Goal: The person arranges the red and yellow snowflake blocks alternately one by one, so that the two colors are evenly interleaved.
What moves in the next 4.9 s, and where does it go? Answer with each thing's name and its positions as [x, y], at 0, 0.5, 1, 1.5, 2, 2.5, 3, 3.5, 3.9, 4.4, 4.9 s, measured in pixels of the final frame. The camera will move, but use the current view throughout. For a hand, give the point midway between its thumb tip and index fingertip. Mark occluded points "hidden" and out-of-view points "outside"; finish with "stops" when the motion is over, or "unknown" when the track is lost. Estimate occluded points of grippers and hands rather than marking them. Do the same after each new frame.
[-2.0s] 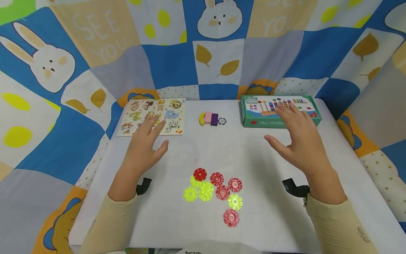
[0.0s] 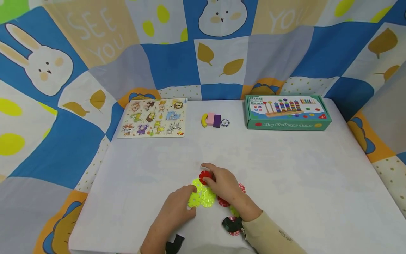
yellow snowflake block: [193, 200] [191, 202] [180, 177] [167, 144] [164, 140] [164, 144] stops
red snowflake block: [206, 178] [206, 179] [205, 180] [205, 181] [204, 181] [203, 181] [202, 181] [199, 177] [187, 155] [178, 138] [176, 144]
left hand: [197, 202] [195, 203] [185, 177] [172, 144] [168, 140] [167, 145] stops
right hand: [203, 175] [203, 176] [202, 182] [203, 183] [203, 184] [201, 183] [201, 184] [198, 178] [188, 154] [178, 137] [176, 144]

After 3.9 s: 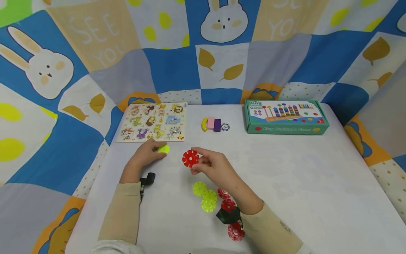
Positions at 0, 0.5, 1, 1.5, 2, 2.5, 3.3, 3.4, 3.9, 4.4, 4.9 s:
red snowflake block: [190, 159] [179, 141] [177, 148] stops
yellow snowflake block: [200, 188] [200, 188] [200, 188] [200, 188] [200, 188] [200, 188] [200, 189] [200, 189] [201, 187] [204, 172] [194, 147]
left hand: [167, 149] [167, 149] [167, 149] [167, 149] [176, 149] stops
right hand: [191, 158] [179, 141] [177, 148] [178, 149] [179, 149] [185, 163] [201, 191] [201, 191] [198, 188] [199, 173] [191, 148]

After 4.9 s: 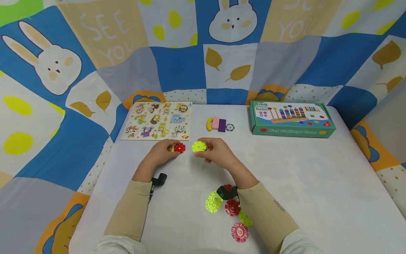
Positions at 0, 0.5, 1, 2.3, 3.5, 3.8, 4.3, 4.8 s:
yellow snowflake block: [199, 147] [193, 147] stops
red snowflake block: [228, 190] [228, 190] [228, 190] [228, 190] [220, 165] [214, 146] [205, 147] [203, 148]
left hand: [180, 148] [180, 148] [180, 148] [192, 148] [192, 148] [192, 148] [192, 149] [199, 148]
right hand: [197, 148] [192, 147] [196, 149] [220, 179] [220, 165] [214, 146] [207, 146] [208, 149]

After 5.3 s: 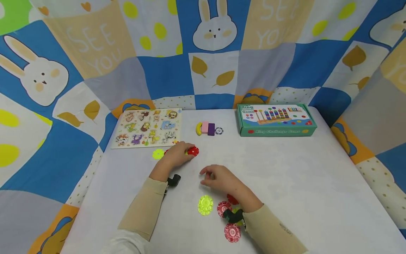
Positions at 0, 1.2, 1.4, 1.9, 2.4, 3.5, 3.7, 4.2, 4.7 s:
yellow snowflake block: [206, 203] [206, 197] [211, 181] [209, 145] [205, 151] stops
left hand: [195, 152] [195, 152] [195, 152] [195, 151] [195, 152] [206, 151] stops
right hand: [202, 180] [206, 197] [211, 182] [210, 144] [208, 151] [216, 150] [222, 160] [232, 198] [232, 200]

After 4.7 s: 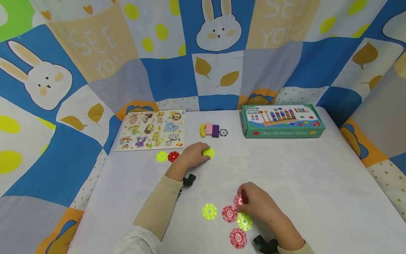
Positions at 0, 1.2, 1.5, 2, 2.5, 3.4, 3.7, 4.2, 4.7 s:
red snowflake block: [240, 201] [224, 154] [222, 150] stops
yellow snowflake block: [245, 221] [245, 221] [245, 221] [245, 221] [245, 221] [245, 221] [245, 219] [246, 214] [247, 206]
left hand: [211, 153] [211, 153] [211, 153] [211, 154] [220, 153] stops
right hand: [238, 204] [225, 154] [222, 150] [224, 153] [225, 154] [239, 205] [242, 221] [244, 217] [248, 204]

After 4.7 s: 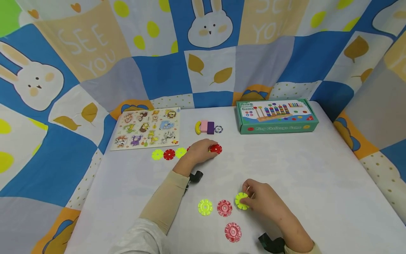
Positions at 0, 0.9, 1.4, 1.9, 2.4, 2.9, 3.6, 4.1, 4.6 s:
yellow snowflake block: [242, 201] [233, 149] [230, 147] stops
red snowflake block: [233, 232] [233, 232] [233, 232] [233, 232] [233, 232] [233, 232] [232, 230] [230, 197] [232, 191]
left hand: [218, 150] [219, 150] [218, 150] [218, 150] [228, 149] stops
right hand: [243, 199] [235, 147] [234, 149] [234, 150] [234, 150] [238, 152] [228, 246] [220, 212] [233, 194]

